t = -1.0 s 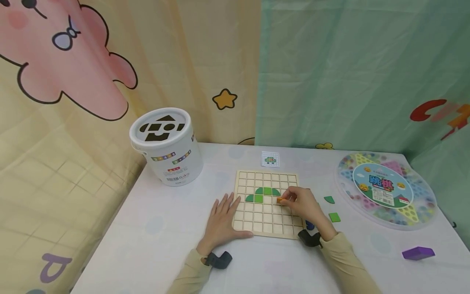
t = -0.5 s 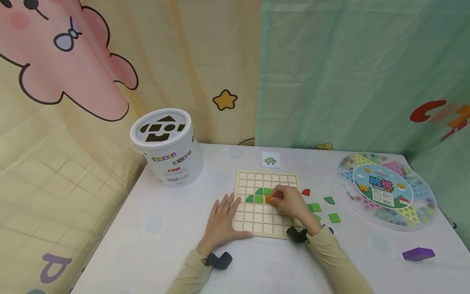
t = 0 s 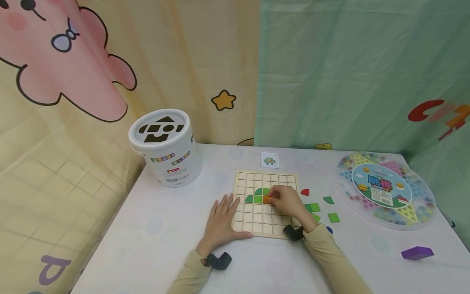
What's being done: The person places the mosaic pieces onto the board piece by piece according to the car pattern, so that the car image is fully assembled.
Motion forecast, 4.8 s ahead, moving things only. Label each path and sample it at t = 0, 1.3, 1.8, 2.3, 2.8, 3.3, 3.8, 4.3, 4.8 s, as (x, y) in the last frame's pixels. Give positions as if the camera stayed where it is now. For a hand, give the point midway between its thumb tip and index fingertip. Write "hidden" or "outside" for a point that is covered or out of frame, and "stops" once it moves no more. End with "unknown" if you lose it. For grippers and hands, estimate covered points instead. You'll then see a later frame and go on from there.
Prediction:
red quarter-circle tile: (305, 192) (305, 192) (305, 192) (305, 192) (305, 192) (306, 193) (306, 194) (299, 191) (282, 198)
right hand: (267, 200) (267, 199) (269, 202) (284, 197) (305, 193) (306, 197) (307, 197) (296, 195) (280, 200)

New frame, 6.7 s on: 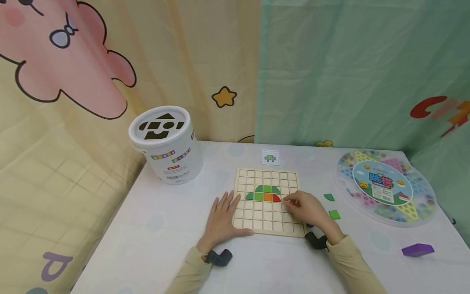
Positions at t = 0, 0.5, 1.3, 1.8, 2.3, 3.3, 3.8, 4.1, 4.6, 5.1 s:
dark green quarter-circle tile: (329, 197) (329, 197) (328, 198) (328, 199) (323, 191) (295, 194) (288, 199) stops
right hand: (284, 203) (318, 197) (327, 201) (328, 202) (318, 194) (296, 196) (289, 197) stops

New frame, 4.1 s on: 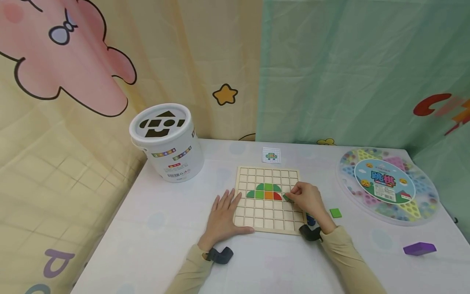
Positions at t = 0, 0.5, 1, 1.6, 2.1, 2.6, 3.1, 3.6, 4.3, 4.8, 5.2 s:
dark green quarter-circle tile: (309, 202) (309, 202) (309, 202) (309, 202) (309, 202) (309, 202) (309, 202) (308, 201) (312, 199) (310, 197) (284, 200)
right hand: (289, 196) (288, 196) (286, 196) (287, 198) (289, 201) (311, 195) (324, 199) (311, 203) (315, 202) (309, 200) (286, 203)

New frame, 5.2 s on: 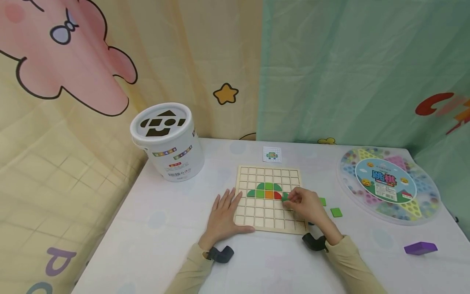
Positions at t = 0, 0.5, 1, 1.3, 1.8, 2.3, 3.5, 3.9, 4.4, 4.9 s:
dark green quarter-circle tile: (285, 199) (255, 202) stops
light green square tile: (322, 202) (322, 202) (322, 202) (322, 202) (322, 202) (322, 202) (320, 200) (321, 201) (314, 196) (277, 201)
right hand: (286, 202) (256, 205) (250, 201) (251, 201) (251, 203) (267, 208) (319, 203) (320, 203) (310, 198) (275, 202)

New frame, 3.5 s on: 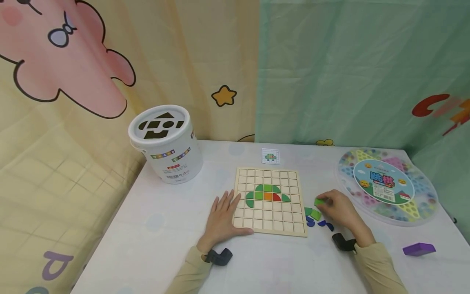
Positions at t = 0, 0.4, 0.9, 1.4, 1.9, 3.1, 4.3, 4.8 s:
light green square tile: (319, 202) (320, 202) (312, 198) (276, 202) (260, 204) stops
right hand: (318, 204) (318, 204) (309, 200) (273, 204) (259, 204) (256, 202) (282, 204) (315, 204)

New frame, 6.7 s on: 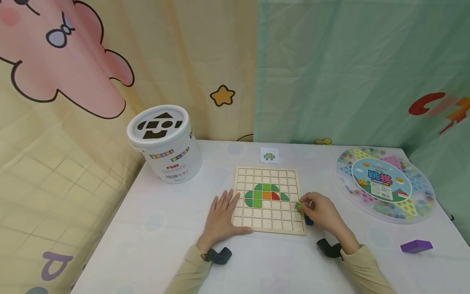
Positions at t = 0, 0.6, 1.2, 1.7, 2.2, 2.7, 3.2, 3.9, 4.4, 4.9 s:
light green square tile: (300, 205) (270, 205) stops
right hand: (299, 207) (269, 206) (266, 204) (267, 205) (268, 207) (287, 212) (324, 210) (336, 221) stops

